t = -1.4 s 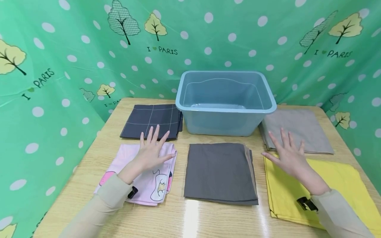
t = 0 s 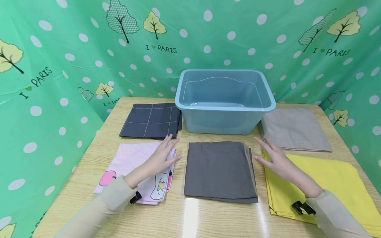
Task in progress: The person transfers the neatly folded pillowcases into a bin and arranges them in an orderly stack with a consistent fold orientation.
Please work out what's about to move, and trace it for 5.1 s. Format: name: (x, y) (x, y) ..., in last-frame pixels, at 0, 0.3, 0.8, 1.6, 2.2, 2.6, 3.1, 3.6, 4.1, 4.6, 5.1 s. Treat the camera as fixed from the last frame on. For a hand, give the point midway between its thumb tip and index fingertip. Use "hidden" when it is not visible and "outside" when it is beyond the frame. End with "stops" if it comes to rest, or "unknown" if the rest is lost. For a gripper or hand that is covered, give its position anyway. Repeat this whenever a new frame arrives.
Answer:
dark gray folded pillowcase: (220, 171) (220, 171) (220, 171) (220, 171) (220, 171) (220, 171) (222, 167) (223, 161) (225, 153) (226, 141) (227, 126)
left hand: (177, 148) (179, 149) (183, 155) (186, 160) (188, 162) (188, 161) (188, 156) (186, 152) (185, 145) (185, 132) (186, 117)
right hand: (254, 147) (252, 149) (250, 152) (249, 157) (245, 158) (245, 158) (249, 153) (253, 148) (257, 141) (260, 129) (262, 114)

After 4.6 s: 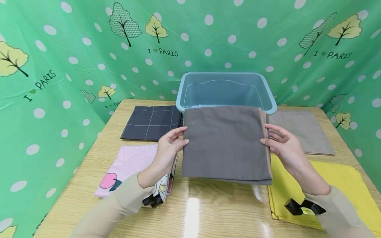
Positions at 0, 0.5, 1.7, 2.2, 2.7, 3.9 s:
dark gray folded pillowcase: (226, 143) (228, 129) (228, 98) (227, 91) stops
left hand: (185, 135) (187, 119) (191, 88) (192, 81) (192, 78) (193, 83)
right hand: (261, 132) (263, 116) (260, 86) (256, 79) (253, 78) (251, 83)

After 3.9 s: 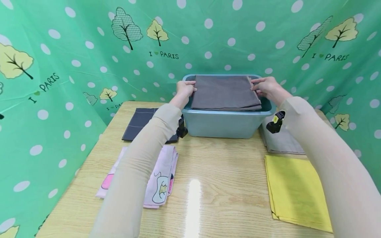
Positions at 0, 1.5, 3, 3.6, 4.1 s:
dark gray folded pillowcase: (225, 93) (220, 107) stops
left hand: (194, 84) (207, 88) (238, 132) (249, 145) (257, 156)
right hand: (251, 85) (249, 90) (288, 125) (309, 141) (319, 152)

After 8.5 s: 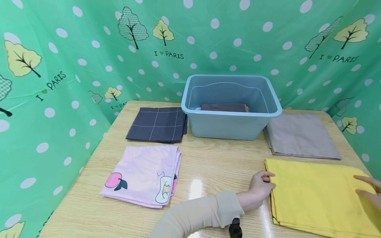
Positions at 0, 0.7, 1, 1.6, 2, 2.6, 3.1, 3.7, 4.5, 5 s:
yellow folded pillowcase: (320, 197) (313, 192) (309, 190) (297, 185) (289, 180) (276, 175) (268, 173) (258, 171) (247, 169) (242, 166)
left hand: (276, 183) (268, 176) (263, 173) (252, 170) (245, 167) (233, 164) (225, 162) (215, 160) (202, 158) (195, 156)

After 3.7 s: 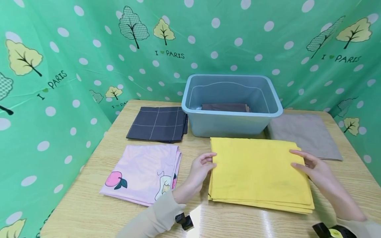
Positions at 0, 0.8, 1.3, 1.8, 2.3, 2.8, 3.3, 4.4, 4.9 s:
yellow folded pillowcase: (258, 172) (247, 169) (241, 166) (240, 160) (238, 152) (238, 143) (237, 133) (236, 111) (236, 103)
left hand: (215, 160) (202, 158) (194, 155) (190, 151) (187, 144) (186, 132) (185, 121) (188, 100) (189, 92)
right hand: (291, 155) (282, 153) (281, 151) (283, 149) (281, 139) (280, 128) (278, 116) (275, 93) (271, 86)

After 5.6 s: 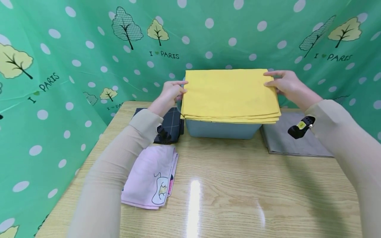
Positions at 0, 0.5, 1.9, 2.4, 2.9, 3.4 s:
yellow folded pillowcase: (229, 95) (228, 90) (227, 93) (227, 94) (227, 95) (221, 105)
right hand: (262, 77) (260, 72) (258, 79) (258, 78) (257, 79) (251, 78)

